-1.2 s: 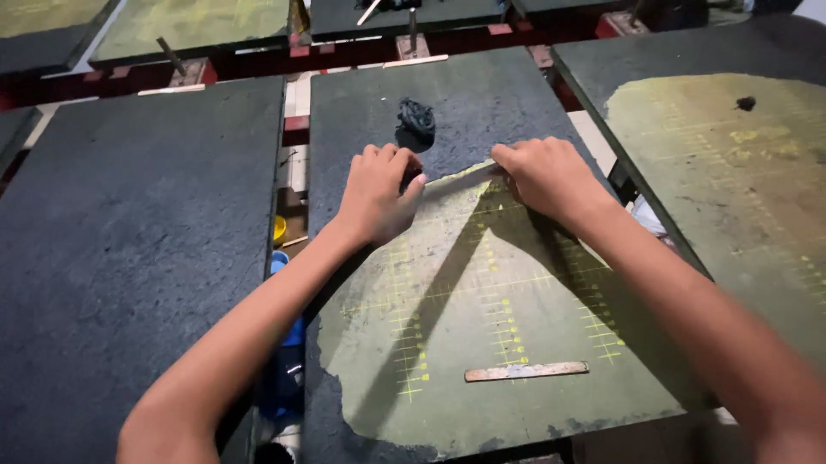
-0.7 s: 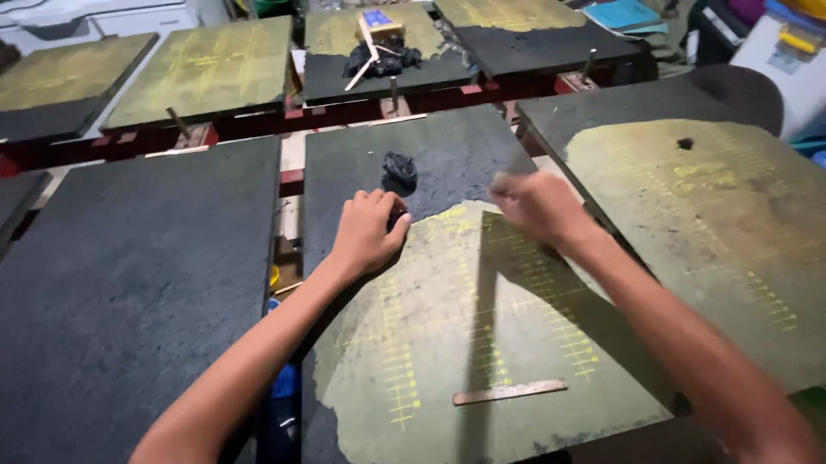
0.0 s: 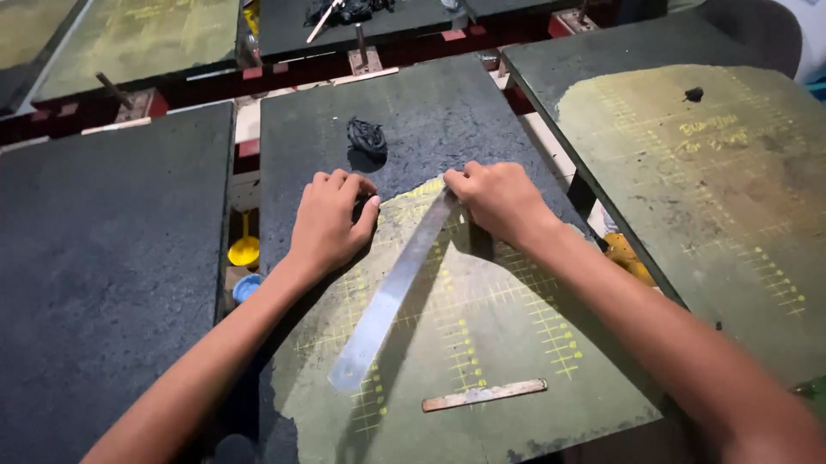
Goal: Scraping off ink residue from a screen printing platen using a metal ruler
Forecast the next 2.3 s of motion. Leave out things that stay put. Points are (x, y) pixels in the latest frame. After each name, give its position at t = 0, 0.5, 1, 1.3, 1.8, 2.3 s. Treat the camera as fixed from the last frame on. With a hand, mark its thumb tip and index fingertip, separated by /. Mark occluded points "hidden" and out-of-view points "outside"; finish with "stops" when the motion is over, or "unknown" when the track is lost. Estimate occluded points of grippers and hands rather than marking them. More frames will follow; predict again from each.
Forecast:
long metal ruler: (394, 289) (522, 208) (379, 250) (398, 280) (459, 224) (445, 292)
left hand: (377, 203)/(369, 195) (374, 201)/(367, 194) (374, 203)/(365, 195) (370, 203)/(363, 198) (371, 202)/(364, 195) (356, 208)/(360, 197)
right hand: (471, 186)/(463, 186) (510, 193)/(507, 191) (493, 198)/(489, 194) (493, 201)/(489, 204) (493, 197)/(503, 210) (496, 194)/(498, 195)

